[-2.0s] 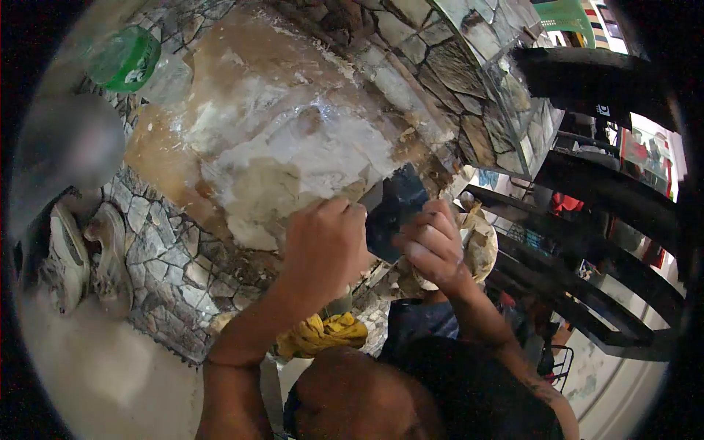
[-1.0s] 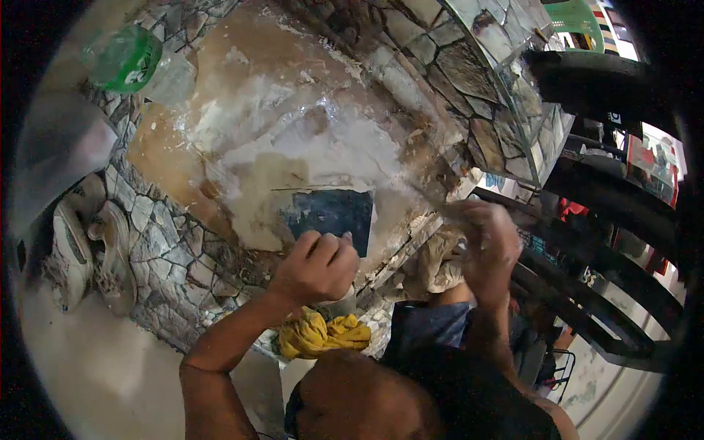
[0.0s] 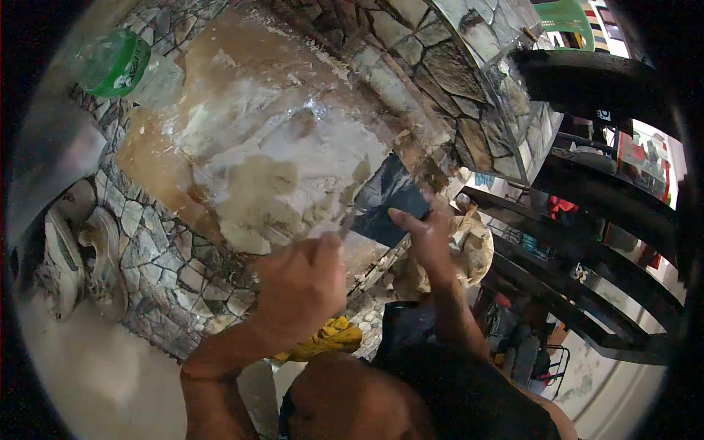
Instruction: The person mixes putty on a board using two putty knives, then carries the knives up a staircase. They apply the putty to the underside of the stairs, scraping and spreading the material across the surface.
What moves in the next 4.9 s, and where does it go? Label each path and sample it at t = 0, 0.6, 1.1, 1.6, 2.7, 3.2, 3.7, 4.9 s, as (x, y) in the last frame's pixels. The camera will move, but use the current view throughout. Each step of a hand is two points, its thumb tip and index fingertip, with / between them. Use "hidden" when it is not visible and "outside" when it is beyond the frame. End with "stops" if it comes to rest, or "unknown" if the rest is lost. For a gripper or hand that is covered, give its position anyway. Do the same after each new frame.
blue steel putty knife: (348, 223) (352, 211) (332, 184) (313, 196) (171, 201) stops
dark steel putty knife: (388, 201) (381, 215) (407, 210) (404, 196) (364, 228) (355, 220) (349, 207) (347, 202)
left hand: (329, 259)/(330, 243) (343, 228)/(334, 214) (319, 202)/(295, 175) (303, 201)/(273, 175) (148, 210)/(156, 212) stops
right hand: (392, 213)/(405, 200) (382, 230)/(389, 219) (399, 229)/(414, 201) (405, 204)/(411, 189) (379, 242)/(361, 231) (374, 232)/(357, 223) (381, 215)/(358, 208) (351, 199)/(348, 192)

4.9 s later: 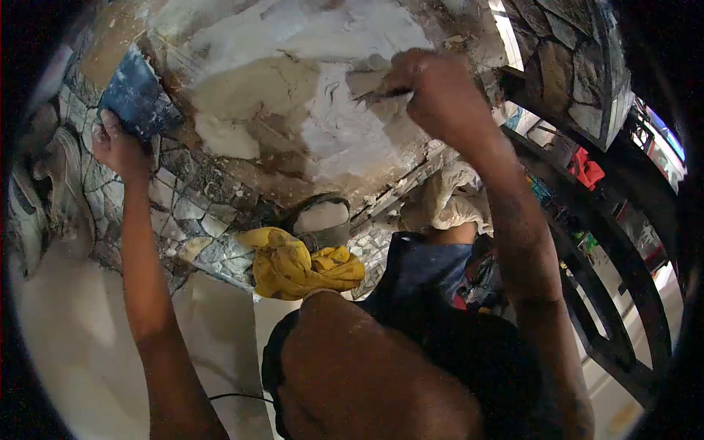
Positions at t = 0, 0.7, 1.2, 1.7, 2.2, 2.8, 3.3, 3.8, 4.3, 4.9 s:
dark steel putty knife: (382, 95) (396, 132) (412, 182) (432, 105) (371, 129) (380, 95) (394, 98) (398, 95) (384, 94) (393, 76)
right hand: (390, 90)/(385, 81) (432, 158)/(400, 131) (437, 172)/(436, 169) (441, 97)/(446, 82) (392, 146)/(378, 123) (411, 128)/(394, 104) (422, 126)/(405, 110) (410, 121)/(405, 100) (395, 117)/(390, 97) (399, 106)/(395, 89)

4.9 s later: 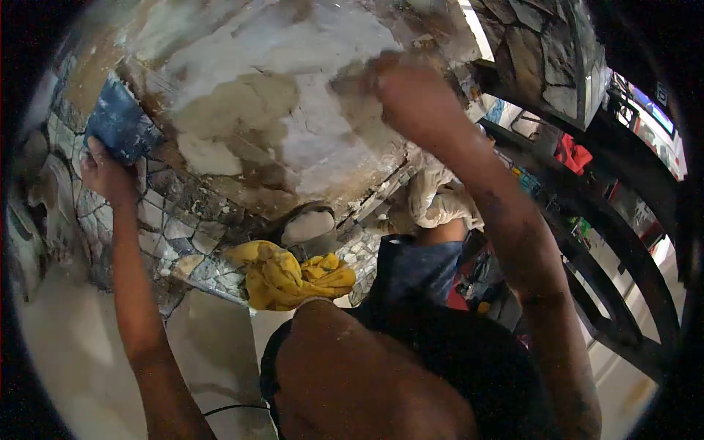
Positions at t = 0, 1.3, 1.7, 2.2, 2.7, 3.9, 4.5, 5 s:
blue steel putty knife: (121, 121) (122, 123) (121, 122) (122, 121) (121, 121) (122, 122) (101, 107) (299, 97)
dark steel putty knife: (361, 81) (366, 95) (358, 87) (363, 63) (363, 60) (379, 61) (422, 140) (500, 119)
left hand: (97, 140)/(104, 144) (94, 139)/(101, 143) (96, 139)/(105, 140) (100, 137)/(105, 144) (98, 138)/(104, 147) (96, 139)/(101, 146) (80, 128)/(72, 128) (255, 86)/(255, 70)
right hand: (370, 110)/(365, 94) (384, 115)/(378, 100) (392, 89)/(371, 70) (381, 80)/(364, 60) (384, 91)/(359, 76) (400, 67)/(389, 50) (430, 144)/(435, 129) (527, 154)/(524, 113)

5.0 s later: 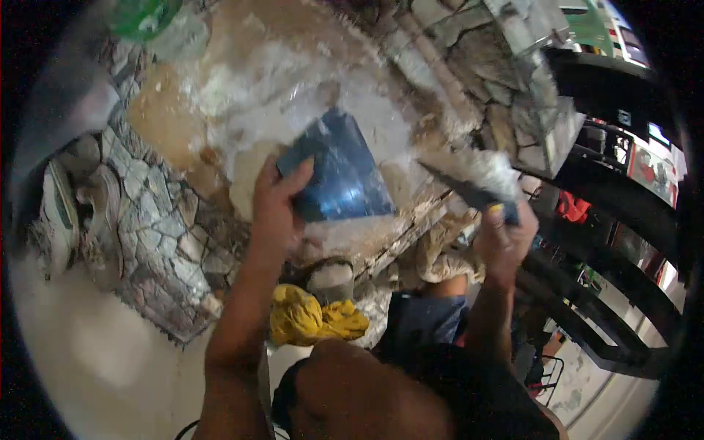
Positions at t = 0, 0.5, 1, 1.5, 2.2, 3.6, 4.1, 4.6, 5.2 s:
blue steel putty knife: (336, 173) (377, 176) (405, 192) (418, 211) (378, 184) (353, 154) (382, 175) (365, 163) (383, 199)
dark steel putty knife: (473, 185) (437, 214) (454, 239) (462, 241) (471, 213) (437, 209) (434, 187) (500, 203) (427, 215)
left hand: (308, 163)/(304, 149) (365, 177)/(374, 156) (391, 185)/(402, 179) (418, 215)/(417, 199) (366, 185)/(367, 175) (345, 163)/(331, 143) (363, 201)/(364, 176) (343, 180)/(350, 150) (384, 177)/(386, 166)
right hand: (492, 207)/(493, 177) (438, 277)/(436, 237) (451, 277)/(446, 264) (461, 263)/(461, 255) (456, 233)/(479, 205) (444, 235)/(446, 215) (430, 228)/(424, 217) (469, 256)/(473, 247) (441, 203)/(435, 178)

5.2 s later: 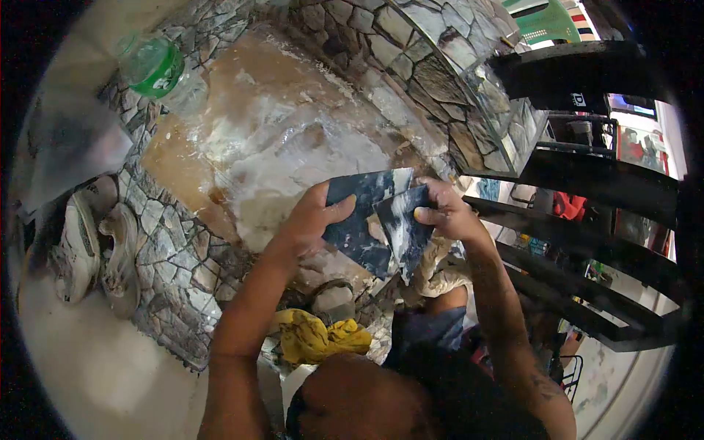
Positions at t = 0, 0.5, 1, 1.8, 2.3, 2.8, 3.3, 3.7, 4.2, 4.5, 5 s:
blue steel putty knife: (361, 218) (336, 197) (348, 197) (331, 194) (338, 184) (323, 184) (337, 211) (333, 199) (320, 206) (369, 219) (325, 171)
dark steel putty knife: (403, 228) (435, 193) (399, 223) (434, 194) (407, 226) (392, 214) (390, 178) (401, 229) (424, 222) (447, 224) (420, 231)
left hand: (359, 200)/(361, 191) (325, 197)/(326, 177) (335, 198)/(330, 182) (322, 196)/(318, 183) (328, 190)/(316, 175) (320, 192)/(313, 183) (343, 220)/(340, 193) (317, 196)/(313, 180) (303, 197)/(310, 188) (355, 233)/(353, 209) (300, 175)/(299, 160)
right hand: (413, 216)/(407, 197) (445, 197)/(444, 175) (410, 243)/(405, 223) (426, 226)/(443, 195) (415, 238)/(414, 210) (403, 243)/(400, 231) (402, 209)/(404, 199) (419, 218)/(435, 205) (426, 192)/(424, 190) (432, 192)/(407, 189) (415, 213)/(408, 200)

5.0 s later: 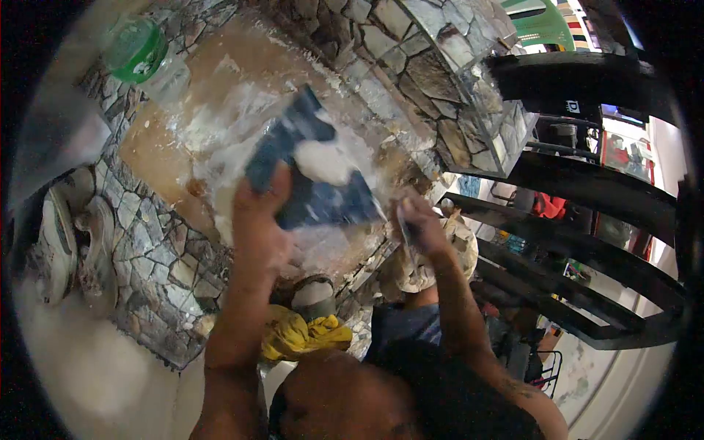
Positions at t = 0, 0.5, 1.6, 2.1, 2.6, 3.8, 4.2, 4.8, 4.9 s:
blue steel putty knife: (311, 165) (318, 196) (295, 251) (364, 320) (360, 326) (349, 333) stops
dark steel putty knife: (404, 228) (401, 247) (403, 224) (409, 230) (394, 227) (355, 210) (353, 205) (364, 205) (349, 207)
left hand: (285, 168)/(284, 152) (314, 206)/(304, 204) (288, 266)/(281, 251) (359, 323)/(358, 312) (352, 329)/(345, 316) (338, 337)/(329, 326) stops
right hand: (400, 209)/(393, 196) (391, 267)/(395, 251) (424, 232)/(409, 209) (421, 247)/(408, 245) (404, 245)/(396, 238) (374, 213)/(364, 208) (380, 207)/(361, 204) (387, 210)/(366, 210) (381, 206)/(361, 202)

